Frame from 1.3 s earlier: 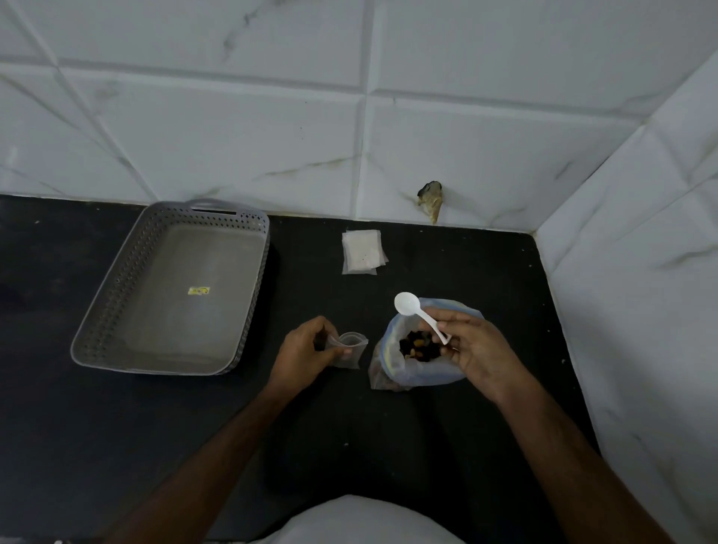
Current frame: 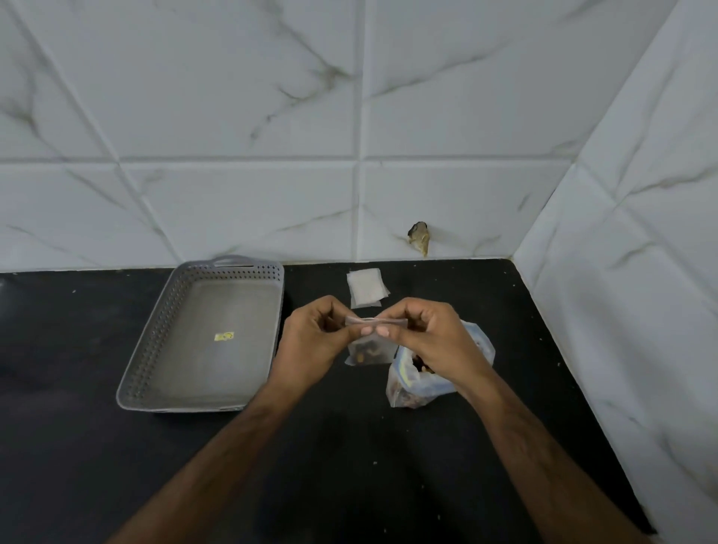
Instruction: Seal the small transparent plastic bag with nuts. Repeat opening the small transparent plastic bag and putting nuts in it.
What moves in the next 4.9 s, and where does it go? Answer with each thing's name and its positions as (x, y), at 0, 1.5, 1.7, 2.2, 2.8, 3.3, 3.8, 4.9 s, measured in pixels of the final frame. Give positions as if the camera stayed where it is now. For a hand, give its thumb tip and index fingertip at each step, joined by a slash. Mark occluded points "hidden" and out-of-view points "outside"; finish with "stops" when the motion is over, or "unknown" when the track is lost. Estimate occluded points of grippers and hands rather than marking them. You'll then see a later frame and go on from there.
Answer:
small transparent zip bag: (372, 341) (344, 308) (345, 304) (346, 300) (338, 289) (335, 291) (340, 286) (330, 297)
left hand: (371, 327)/(356, 324) (333, 296)/(336, 290) (334, 290)/(335, 285) (338, 281)/(329, 288) (314, 273)/(320, 270) (331, 270)/(319, 273) (322, 265)/(316, 270) (317, 290)/(311, 282)
right hand: (378, 329)/(376, 323) (347, 295)/(347, 290) (346, 288)/(346, 287) (355, 282)/(353, 282) (346, 278)/(340, 273) (336, 273)/(340, 269) (344, 265)/(357, 272) (341, 283)/(340, 278)

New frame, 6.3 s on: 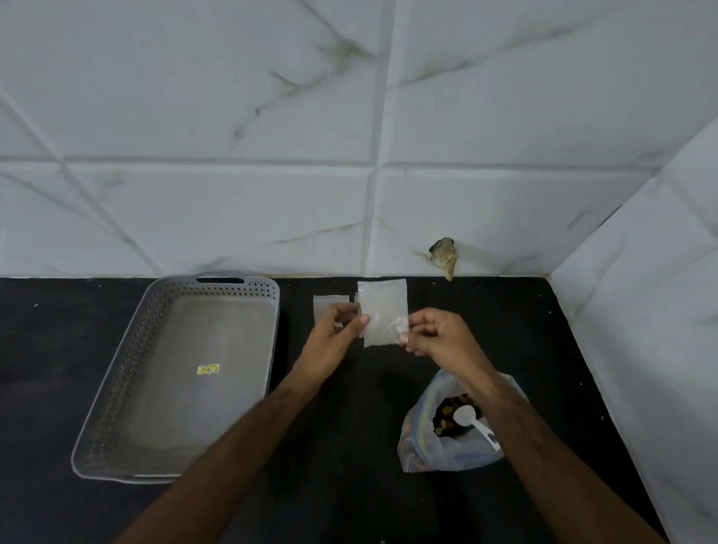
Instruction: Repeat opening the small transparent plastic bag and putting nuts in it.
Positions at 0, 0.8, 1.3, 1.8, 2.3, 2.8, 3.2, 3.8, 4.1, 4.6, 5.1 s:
small transparent zip bag: (384, 313) (385, 454) (386, 425) (396, 453) (385, 446) (400, 445) (414, 426) (389, 445) (392, 436) (394, 415) (398, 419)
left hand: (368, 316)/(360, 311) (389, 416)/(372, 397) (391, 420)/(388, 423) (389, 433)/(382, 440) (394, 444)/(378, 449) (394, 452)/(386, 459) (408, 461)/(403, 462) (415, 460)/(408, 411) (415, 463)/(401, 390) (410, 443)/(381, 371) (411, 432)/(394, 378)
right hand: (400, 339)/(402, 326) (403, 427)/(402, 419) (391, 443)/(392, 422) (403, 435)/(401, 431) (398, 440)/(403, 441) (418, 441)/(409, 424) (411, 425)/(406, 413) (409, 450)/(407, 447) (418, 421)/(402, 424) (410, 408)/(404, 405) (401, 428)/(396, 410)

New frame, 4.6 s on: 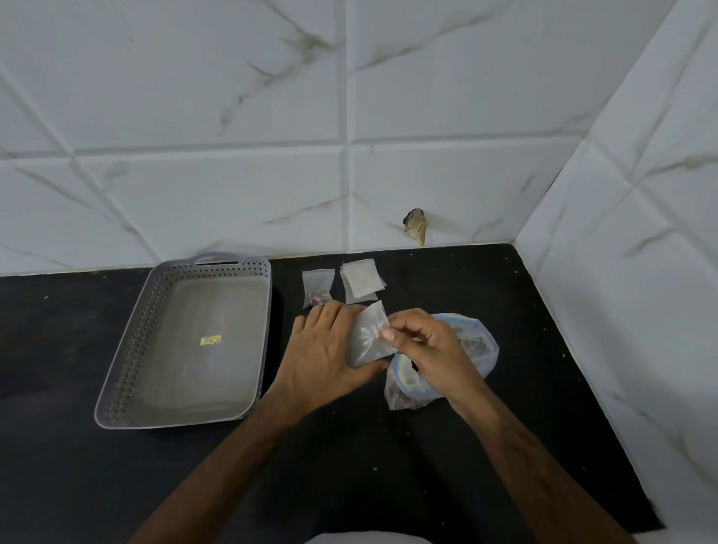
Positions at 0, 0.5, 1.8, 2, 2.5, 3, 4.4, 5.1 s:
small transparent zip bag: (369, 334) (372, 337) (395, 378) (391, 405) (392, 385) (344, 363) (336, 373) (336, 373)
left hand: (385, 361)/(359, 309) (386, 353)/(371, 313) (410, 389)/(412, 376) (414, 393)/(411, 394) (403, 389)/(406, 373) (355, 377)/(327, 350) (411, 380)/(405, 365) (415, 377)/(406, 346)
right hand: (384, 333)/(379, 331) (377, 349)/(373, 337) (452, 360)/(445, 357) (449, 356)/(446, 357) (445, 362)/(442, 366) (447, 362)/(441, 363) (455, 362)/(453, 369) (453, 361)/(444, 360)

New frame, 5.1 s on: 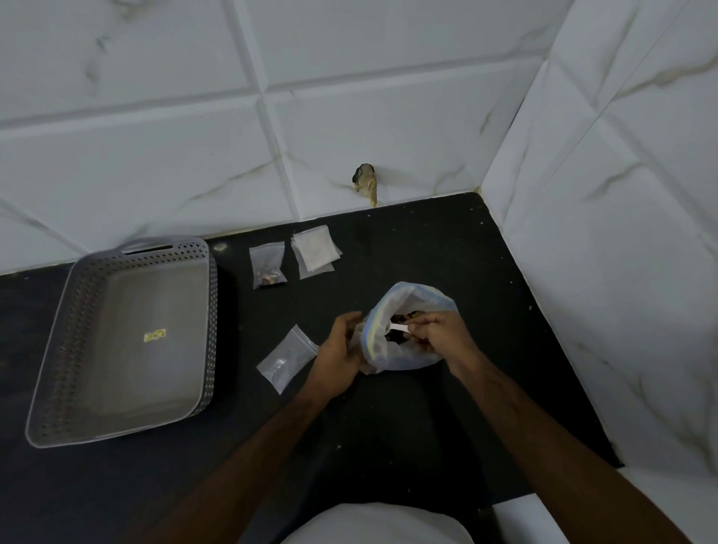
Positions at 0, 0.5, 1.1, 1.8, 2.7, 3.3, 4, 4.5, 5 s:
white plastic spoon: (397, 326) (398, 325) (413, 320) (357, 321) (315, 325) (320, 313) (373, 295) (414, 324) (403, 321)
small transparent zip bag: (287, 359) (287, 359) (299, 351) (300, 344) (301, 338) (302, 332) (295, 336) (290, 345) (276, 351)
left hand: (373, 352)/(363, 319) (371, 342)/(372, 318) (316, 368)/(296, 322) (317, 357)/(299, 329) (331, 337)/(310, 314) (332, 331)/(313, 307) (305, 345)/(293, 315) (298, 360)/(283, 321) (384, 325)/(362, 300)
right hand: (413, 330)/(403, 330) (415, 328)/(406, 325) (437, 324)/(427, 320) (383, 323)/(373, 321) (350, 326)/(334, 318) (354, 318)/(340, 306) (407, 304)/(400, 293) (432, 327)/(423, 316) (419, 324)/(407, 317)

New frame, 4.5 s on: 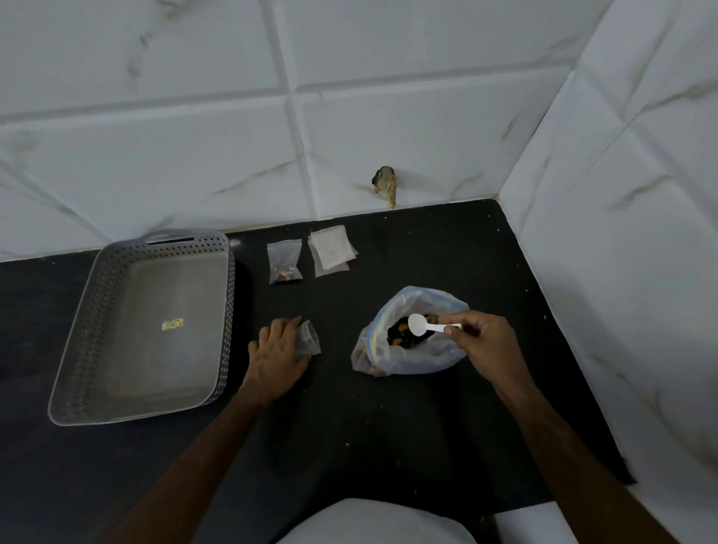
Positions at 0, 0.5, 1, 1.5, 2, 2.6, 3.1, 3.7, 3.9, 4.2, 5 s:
white plastic spoon: (429, 326) (417, 323) (418, 326) (416, 324) (415, 327) (411, 327) (414, 323) (415, 307) (397, 304) (359, 314) (345, 304)
small transparent zip bag: (305, 340) (294, 344) (294, 344) (294, 344) (294, 344) (294, 344) (294, 344) (294, 344) (300, 343) (297, 344) (308, 322)
left hand: (311, 356)/(297, 317) (399, 326)/(377, 300) (368, 315)/(372, 318) (382, 322)/(384, 329) (385, 320)/(390, 320) (385, 326)/(392, 320) (380, 319)/(378, 313) (339, 320)/(336, 293) (312, 356)/(295, 315) (307, 363)/(289, 320) (328, 337)/(316, 306)
right hand: (446, 330)/(438, 319) (433, 327)/(421, 319) (427, 329)/(419, 321) (426, 328)/(419, 319) (435, 332)/(426, 324) (430, 335)/(423, 326) (435, 337)/(424, 327) (440, 319)/(429, 310) (421, 314)/(411, 306) (385, 321)/(376, 316) (377, 308)/(363, 300)

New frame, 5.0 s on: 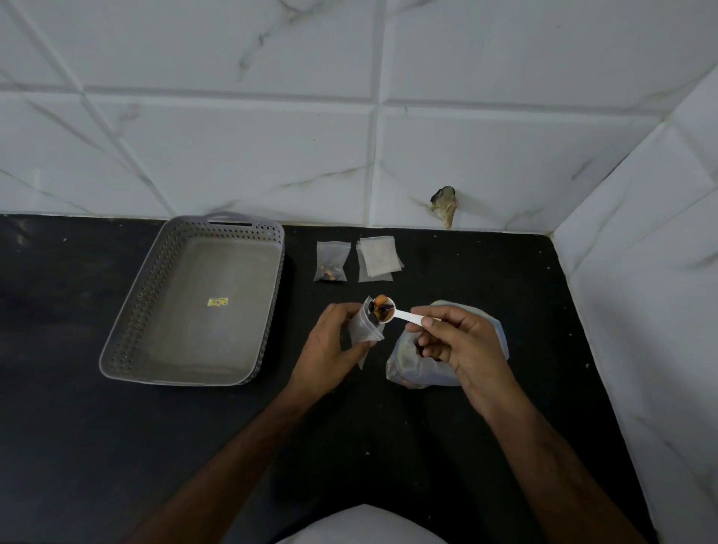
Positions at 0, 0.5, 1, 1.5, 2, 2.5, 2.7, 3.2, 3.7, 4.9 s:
white plastic spoon: (396, 314) (393, 320) (378, 315) (398, 301) (442, 325) (464, 339) (452, 337) (465, 339) (466, 347) (450, 347)
small transparent zip bag: (365, 325) (370, 322) (367, 318) (369, 317) (332, 332) (323, 338) stops
left hand: (372, 343)/(364, 310) (377, 340)/(368, 306) (377, 330)/(366, 298) (375, 332)/(367, 298) (330, 348)/(323, 319) (395, 341)/(384, 301) (431, 347)/(404, 330) (425, 357)/(416, 360) (408, 347)/(401, 338) (417, 349)/(414, 330)
right hand: (427, 324)/(414, 313) (415, 325)/(402, 316) (411, 358)/(395, 319) (434, 318)/(425, 302) (467, 343)/(462, 331) (483, 349)/(473, 337) (469, 344)/(458, 335) (479, 349)/(470, 339) (474, 354)/(468, 341) (465, 355)/(459, 344)

